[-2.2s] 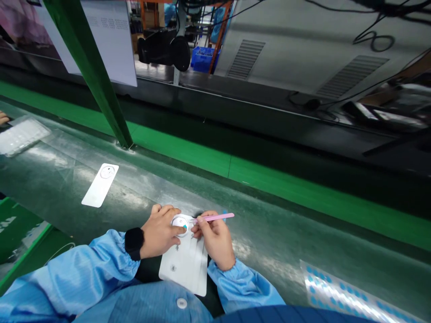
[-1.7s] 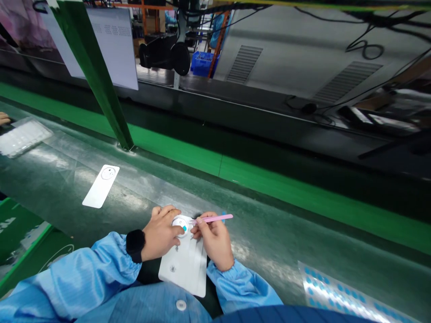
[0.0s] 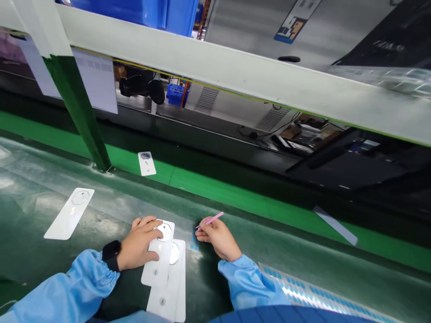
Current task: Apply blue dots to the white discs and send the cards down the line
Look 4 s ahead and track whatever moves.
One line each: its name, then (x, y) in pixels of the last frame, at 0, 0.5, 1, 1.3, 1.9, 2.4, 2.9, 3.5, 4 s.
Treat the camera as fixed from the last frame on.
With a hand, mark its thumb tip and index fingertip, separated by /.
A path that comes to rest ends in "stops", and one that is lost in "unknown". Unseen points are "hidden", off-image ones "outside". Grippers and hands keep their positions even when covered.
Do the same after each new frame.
pink tweezers: (210, 221) (209, 219) (211, 220) (181, 216) (178, 220) stops
white card with disc: (159, 254) (158, 253) (150, 252) (145, 254) (146, 257) stops
blue dot sticker: hidden hidden (193, 233) (159, 229) (158, 233) stops
left hand: (154, 257)/(161, 242) (157, 259)/(163, 238) (151, 255)/(160, 229) (152, 254)/(152, 235) (155, 261)/(158, 233) stops
right hand: (195, 223)/(200, 225) (195, 221)/(201, 224) (197, 220)/(202, 225) (167, 216)/(172, 222) (164, 221)/(167, 231) stops

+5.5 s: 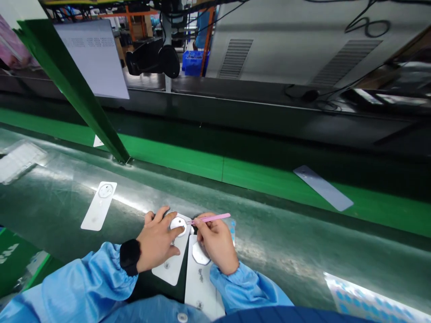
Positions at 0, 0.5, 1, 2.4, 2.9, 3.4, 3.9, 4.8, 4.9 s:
pink tweezers: (210, 218) (210, 218) (208, 219) (268, 239) (247, 221) (249, 225) (200, 218) stops
white card with disc: (172, 251) (171, 249) (170, 248) (175, 153) stops
white card with disc: (201, 276) (201, 276) (201, 276) (201, 276) (196, 280) (190, 267) (173, 264) stops
blue dot sticker: hidden hidden hidden hidden hidden (226, 243) (180, 241) stops
left hand: (179, 252)/(183, 229) (178, 252)/(182, 231) (178, 251)/(182, 229) (199, 184)/(194, 171) (192, 261)/(192, 244) (184, 248)/(191, 233) (173, 241)/(180, 231) (180, 252)/(182, 235) (179, 252)/(182, 235)
right hand: (194, 217)/(196, 222) (194, 218)/(195, 222) (194, 219)/(195, 221) (246, 230)/(244, 234) (228, 224)/(235, 226) (231, 224)/(240, 231) (183, 223)/(191, 226) stops

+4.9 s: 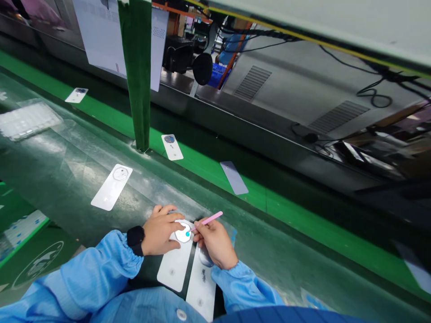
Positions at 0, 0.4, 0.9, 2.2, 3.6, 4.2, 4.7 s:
pink tweezers: (208, 220) (208, 220) (207, 222) (211, 222) (211, 223) (213, 222) (220, 223)
blue dot sticker: (188, 234) (187, 234) (188, 233) (188, 233) (188, 233) (188, 233) (182, 227)
left hand: (179, 246)/(184, 232) (178, 247)/(183, 232) (179, 246)/(183, 237) (176, 246)/(186, 235) (171, 243)/(184, 236) (178, 253)/(182, 231) (174, 242)/(182, 218)
right hand: (191, 220)/(195, 227) (191, 221)/(194, 228) (192, 222)/(194, 228) (196, 220)/(196, 226) (197, 222)/(196, 227) (199, 221)/(197, 227) (214, 222)/(206, 226)

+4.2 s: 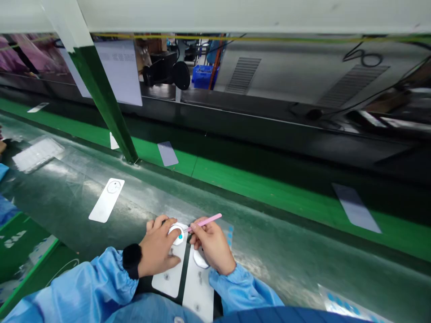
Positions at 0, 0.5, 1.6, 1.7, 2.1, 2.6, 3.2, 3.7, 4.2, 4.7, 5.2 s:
pink tweezers: (205, 222) (211, 221) (210, 222) (216, 220) (247, 225) (244, 235) (244, 234) (240, 232) (202, 213) stops
white card with disc: (170, 262) (171, 254) (173, 140) stops
white card with disc: (168, 153) (168, 153) (155, 139) (157, 145) (169, 190) (168, 237) (159, 244) (163, 247) (160, 245) (161, 239) (162, 240)
blue dot sticker: hidden hidden hidden hidden hidden hidden hidden (218, 246) (183, 228) stops
left hand: (178, 259)/(180, 235) (173, 248)/(179, 222) (163, 145)/(158, 143) unknown
right hand: (189, 222)/(192, 229) (201, 220)/(200, 226) (202, 222)/(201, 225) (211, 219)/(209, 224) (230, 223)/(235, 228) (228, 234)/(231, 237) (224, 236)/(232, 238) (219, 231)/(227, 236) (185, 214)/(193, 220) stops

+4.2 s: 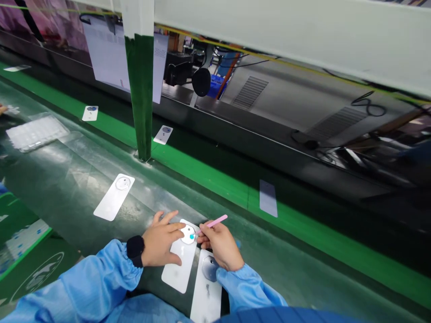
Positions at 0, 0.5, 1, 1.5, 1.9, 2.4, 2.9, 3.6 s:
pink tweezers: (213, 223) (211, 222) (212, 222) (212, 225) (212, 226) (212, 228) (219, 229) (219, 229)
white card with disc: (181, 257) (181, 250) (182, 252) (184, 252) (186, 253) (191, 256) (200, 261) (204, 265)
right hand: (195, 223)/(201, 229) (195, 222)/(200, 229) (196, 222)/(200, 229) (196, 224)/(199, 231) (197, 226)/(199, 233) (198, 226)/(199, 232) (207, 225)/(204, 231) (207, 226)/(204, 230)

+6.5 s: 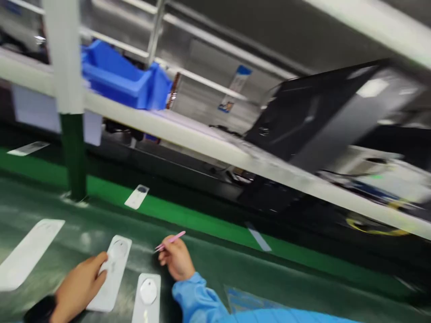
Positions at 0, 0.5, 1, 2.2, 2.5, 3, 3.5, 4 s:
pink tweezers: (170, 240) (181, 247) (184, 246) (173, 236) (149, 236) (145, 239) stops
white card with disc: (110, 274) (109, 273) (117, 271) (115, 266) (113, 272) stops
blue dot sticker: hidden hidden hidden (157, 253) (134, 255) (130, 260) stops
left hand: (101, 266)/(114, 267) (120, 286)/(124, 268) (127, 292)/(131, 272) (119, 282)/(126, 256) (123, 290)/(128, 258) (126, 299)/(126, 266) stops
right hand: (164, 238)/(163, 244) (172, 246)/(176, 253) (172, 246)/(177, 251) (164, 236)/(167, 245) (135, 237)/(142, 243) (132, 244)/(138, 249) stops

